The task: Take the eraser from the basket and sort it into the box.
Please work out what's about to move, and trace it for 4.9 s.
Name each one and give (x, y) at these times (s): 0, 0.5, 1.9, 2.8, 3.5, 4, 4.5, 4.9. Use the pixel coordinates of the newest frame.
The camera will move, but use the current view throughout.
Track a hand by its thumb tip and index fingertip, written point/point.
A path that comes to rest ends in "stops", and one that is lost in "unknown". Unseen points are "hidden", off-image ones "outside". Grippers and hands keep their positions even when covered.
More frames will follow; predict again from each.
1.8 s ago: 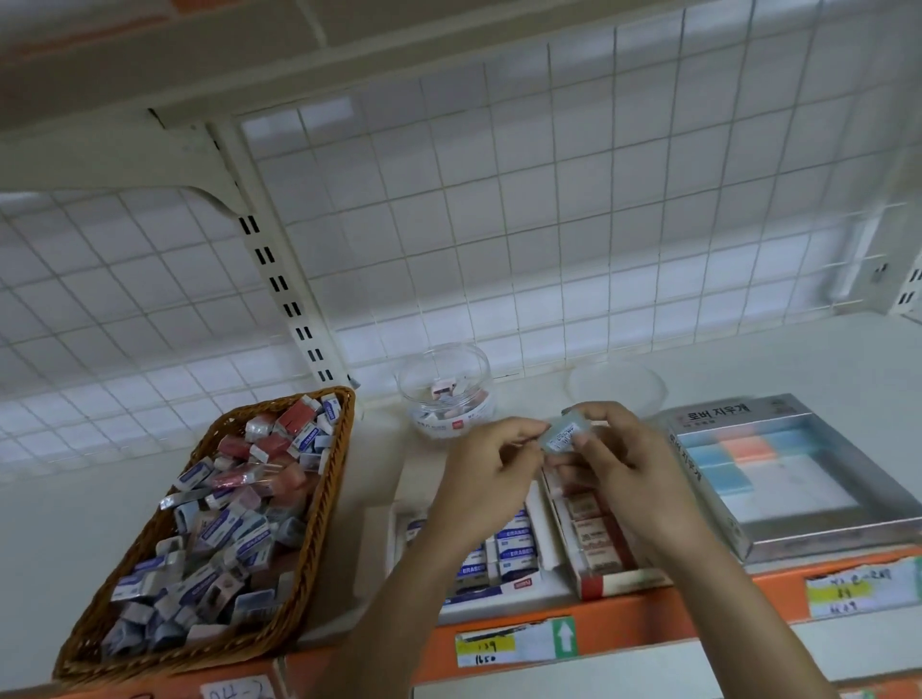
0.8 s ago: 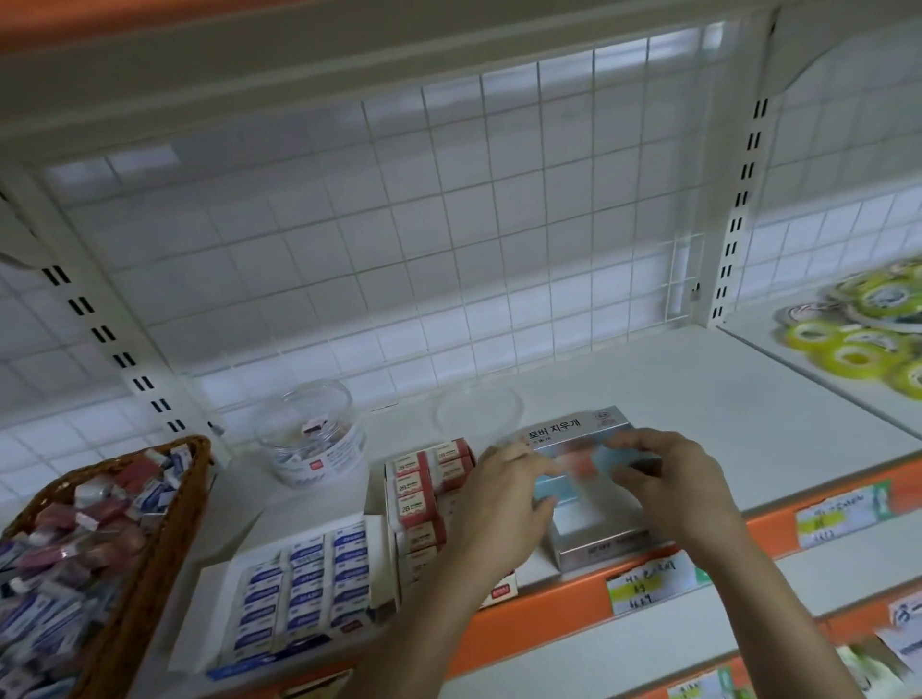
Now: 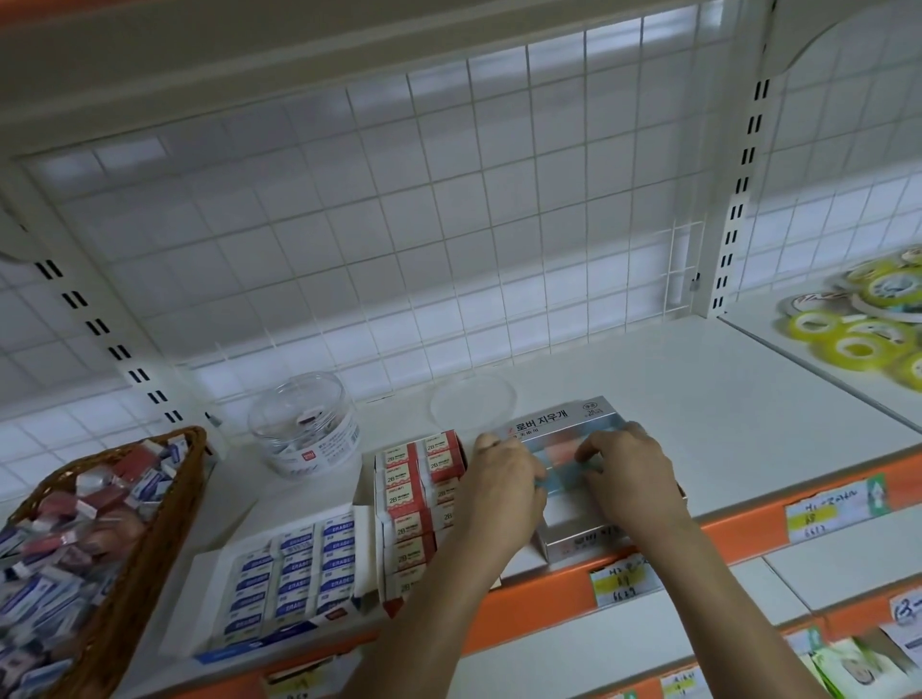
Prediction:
light blue eraser: (575, 471) (573, 476) hidden hidden hidden hidden (524, 485) (524, 485)
white eraser in blue sleeve: hidden hidden hidden (32, 550) (174, 491) (227, 538) (242, 545) (244, 547)
left hand: (543, 470)/(549, 464) (546, 465)/(541, 466) (47, 586)/(69, 547) (62, 551)/(73, 536) (185, 494)/(197, 470) (233, 530)/(247, 516) (236, 536)/(250, 522) (236, 549)/(255, 529)
right hand: (597, 461)/(579, 451) (596, 460)/(581, 448) (57, 589)/(42, 553) (80, 550)/(52, 502) (286, 416)/(282, 402) (289, 431)/(273, 411) (285, 515)/(272, 506) (281, 523)/(270, 512)

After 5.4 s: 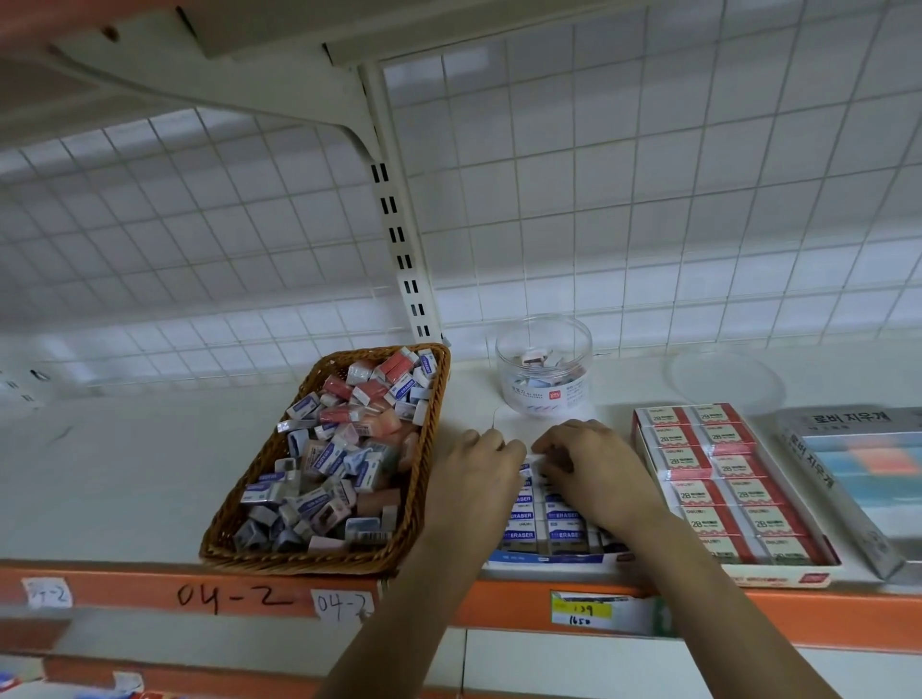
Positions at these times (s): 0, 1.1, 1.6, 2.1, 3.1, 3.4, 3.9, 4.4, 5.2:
white eraser in blue sleeve: hidden hidden hidden hidden (403, 422) (464, 418) (524, 455) (551, 478) hidden
pink eraser: hidden hidden hidden hidden (442, 408) (514, 403) (592, 429) (596, 436) (616, 429)
left hand: (514, 503)/(515, 482) (517, 436)/(515, 454) (392, 444)/(373, 415) (378, 445)/(369, 426) (405, 415)/(404, 396) (478, 415)/(471, 396) (566, 450)/(551, 457) (558, 479)/(553, 463) (593, 440)/(592, 392)
right hand: (545, 455)/(531, 441) (542, 449)/(523, 428) (402, 440)/(379, 426) (385, 442)/(380, 418) (435, 425)/(433, 377) (504, 422)/(499, 373) (573, 444)/(569, 406) (575, 451)/(573, 411) (621, 425)/(606, 442)

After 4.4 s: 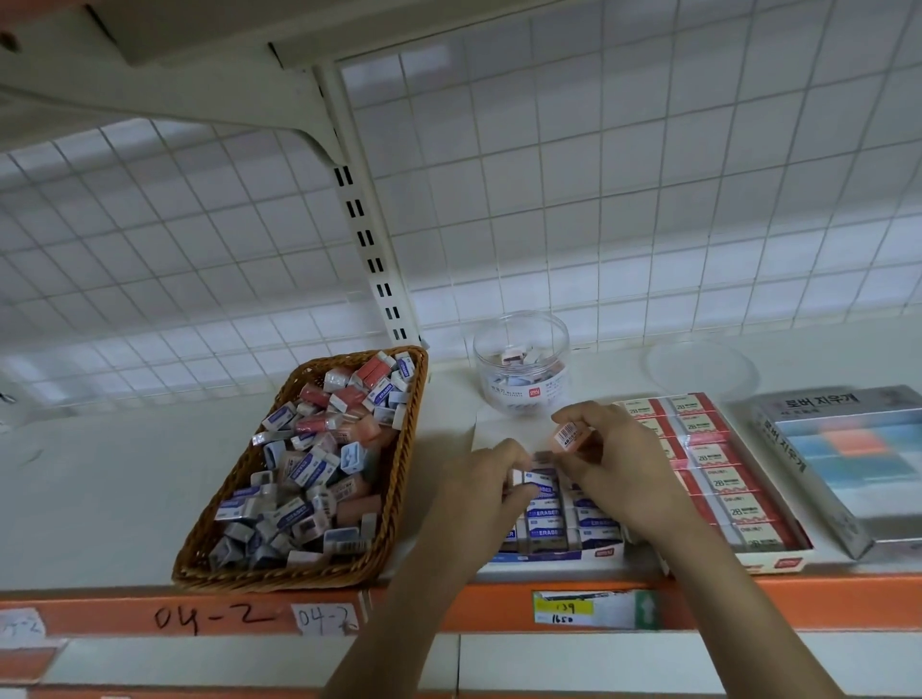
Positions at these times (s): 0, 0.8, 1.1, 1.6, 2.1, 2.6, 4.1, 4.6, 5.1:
pink eraser: (571, 434) (584, 427) (615, 425) (686, 445) (839, 452) outside outside stops
left hand: (537, 478)/(532, 462) (568, 437)/(566, 389) (596, 421)/(605, 400) (674, 420)/(670, 404) (805, 444)/(817, 437) (834, 484)/(875, 453) (743, 420)/(752, 392) (466, 426)/(474, 407) (316, 462)/(312, 452)
right hand: (552, 449)/(549, 409) (596, 420)/(580, 439) (635, 441)/(601, 402) (687, 470)/(657, 402) (818, 464)/(841, 456) outside (778, 440)/(749, 409) (484, 441)/(465, 406) (352, 483)/(345, 467)

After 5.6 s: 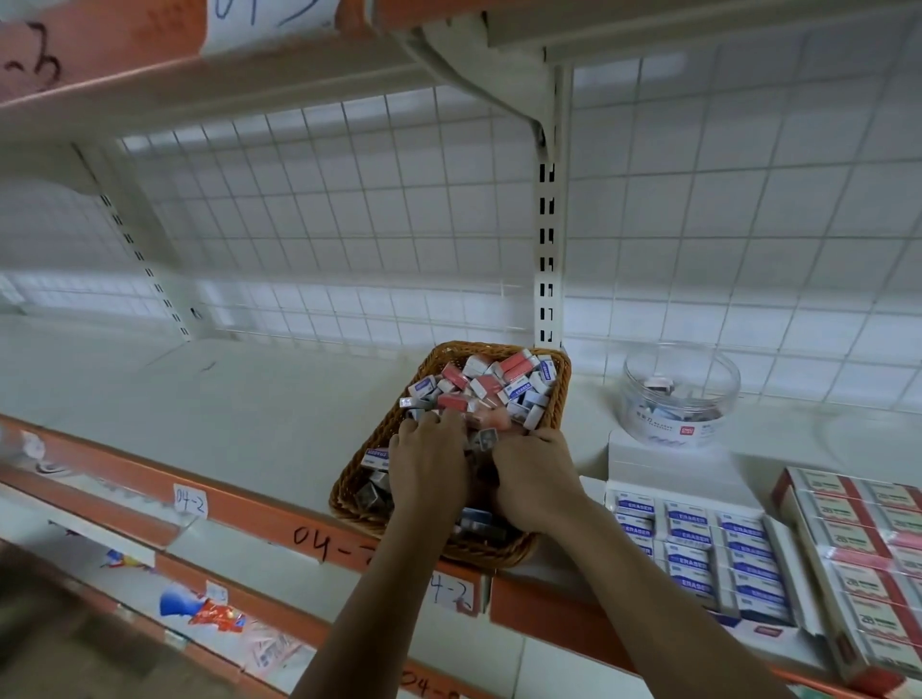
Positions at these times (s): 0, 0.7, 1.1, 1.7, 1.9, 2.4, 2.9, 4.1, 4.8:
white eraser in blue sleeve: hidden (570, 423) (645, 475) (640, 512) (640, 513) hidden hidden hidden hidden
pink eraser: hidden (643, 440) (727, 489) (728, 502) (734, 500) (760, 517) outside outside outside
left hand: (462, 433)/(457, 417) (574, 422)/(584, 398) (673, 482)/(672, 470) (646, 497)/(650, 472) (638, 497)/(635, 489) (698, 503)/(697, 451) (900, 514)/outside outside outside
right hand: (493, 461)/(486, 459) (638, 451)/(612, 405) (708, 487)/(708, 465) (720, 496)/(705, 468) (732, 501)/(712, 458) (757, 517)/(758, 512) outside outside outside

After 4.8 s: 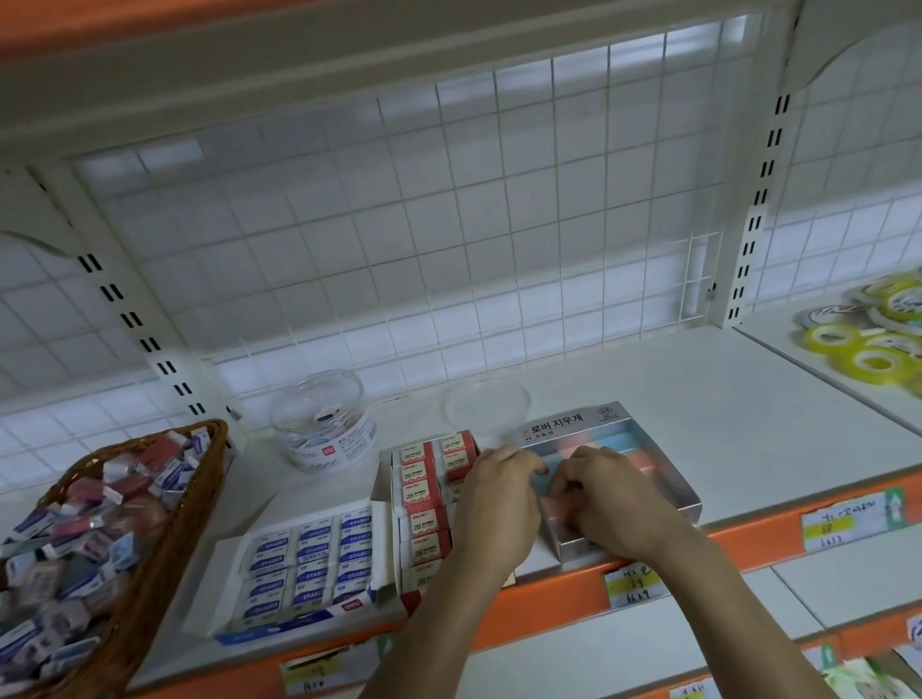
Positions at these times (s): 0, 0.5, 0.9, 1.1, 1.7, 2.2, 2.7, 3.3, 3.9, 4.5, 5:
pink eraser: (559, 504) (563, 509) (565, 524) (559, 512) stops
white eraser in blue sleeve: hidden hidden hidden hidden hidden hidden (41, 598) (186, 516) (312, 523) (306, 559) (269, 560)
white eraser in blue sleeve: hidden hidden hidden hidden hidden hidden hidden (263, 517) (377, 511) (360, 524) (321, 545)
left hand: (521, 472)/(546, 453) (519, 475)/(544, 463) (518, 469)/(542, 443) (500, 476)/(530, 447) (240, 499)/(258, 464) (41, 615)/(48, 587) (36, 606)/(50, 563) (186, 515)/(195, 484) (310, 525)/(321, 499) (310, 559)/(316, 537) (290, 556)/(295, 530)
right hand: (581, 500)/(543, 490) (576, 500)/(547, 499) (564, 504)/(546, 488) (547, 470)/(534, 462) (259, 519)/(246, 495) (43, 646)/(75, 625) (51, 628)/(50, 611) (236, 534)/(222, 518) (374, 524)/(358, 499) (361, 546)/(336, 520) (330, 550)/(303, 520)

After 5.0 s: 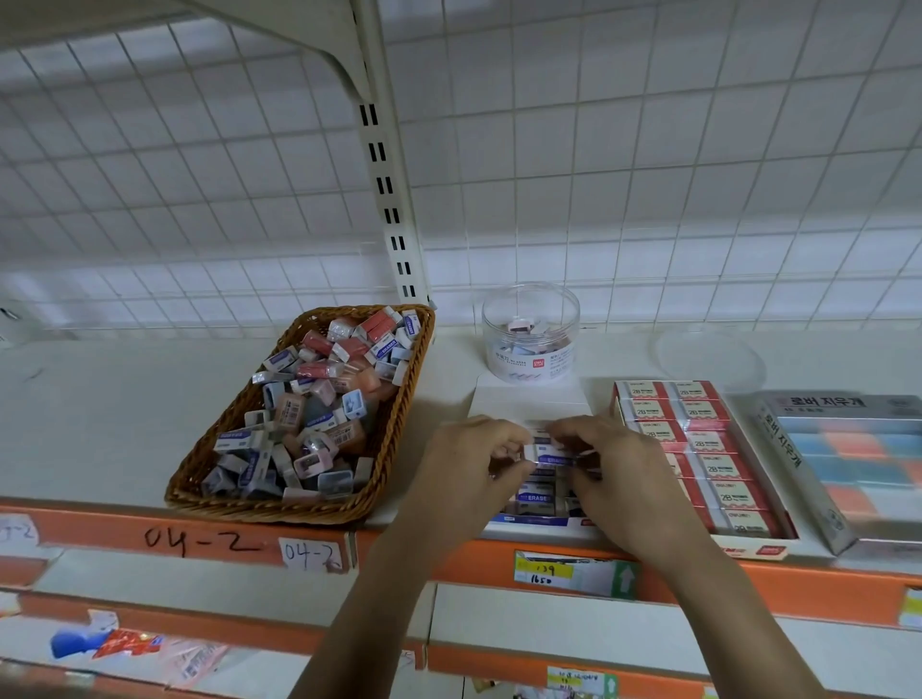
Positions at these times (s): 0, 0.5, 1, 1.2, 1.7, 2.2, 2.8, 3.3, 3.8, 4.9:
white eraser in blue sleeve: (549, 454) (538, 447) (534, 442) (534, 442) (534, 442) (534, 442) (534, 442) (534, 442) (534, 442) hidden
small pink and white eraser: hidden hidden hidden hidden hidden hidden (311, 427) (396, 395) (494, 331) hidden
small pale blue and white eraser: hidden hidden hidden hidden hidden hidden (346, 432) (436, 390) (546, 316) hidden
left hand: (534, 456)/(535, 433) (519, 484)/(526, 469) (510, 449)/(517, 463) (471, 420)/(481, 430) (332, 442)/(339, 426) (336, 452)/(343, 448) (326, 425)/(307, 406) (401, 398)/(401, 374) (498, 336)/(498, 319) (364, 361)/(347, 336)
right hand: (569, 463)/(542, 425) (570, 468)/(540, 440) (552, 457)/(523, 428) (506, 437)/(477, 416) (353, 452)/(350, 439) (357, 446)/(360, 447) (348, 436)/(345, 406) (437, 406)/(423, 368) (539, 327)/(547, 302) (393, 358)/(385, 313)

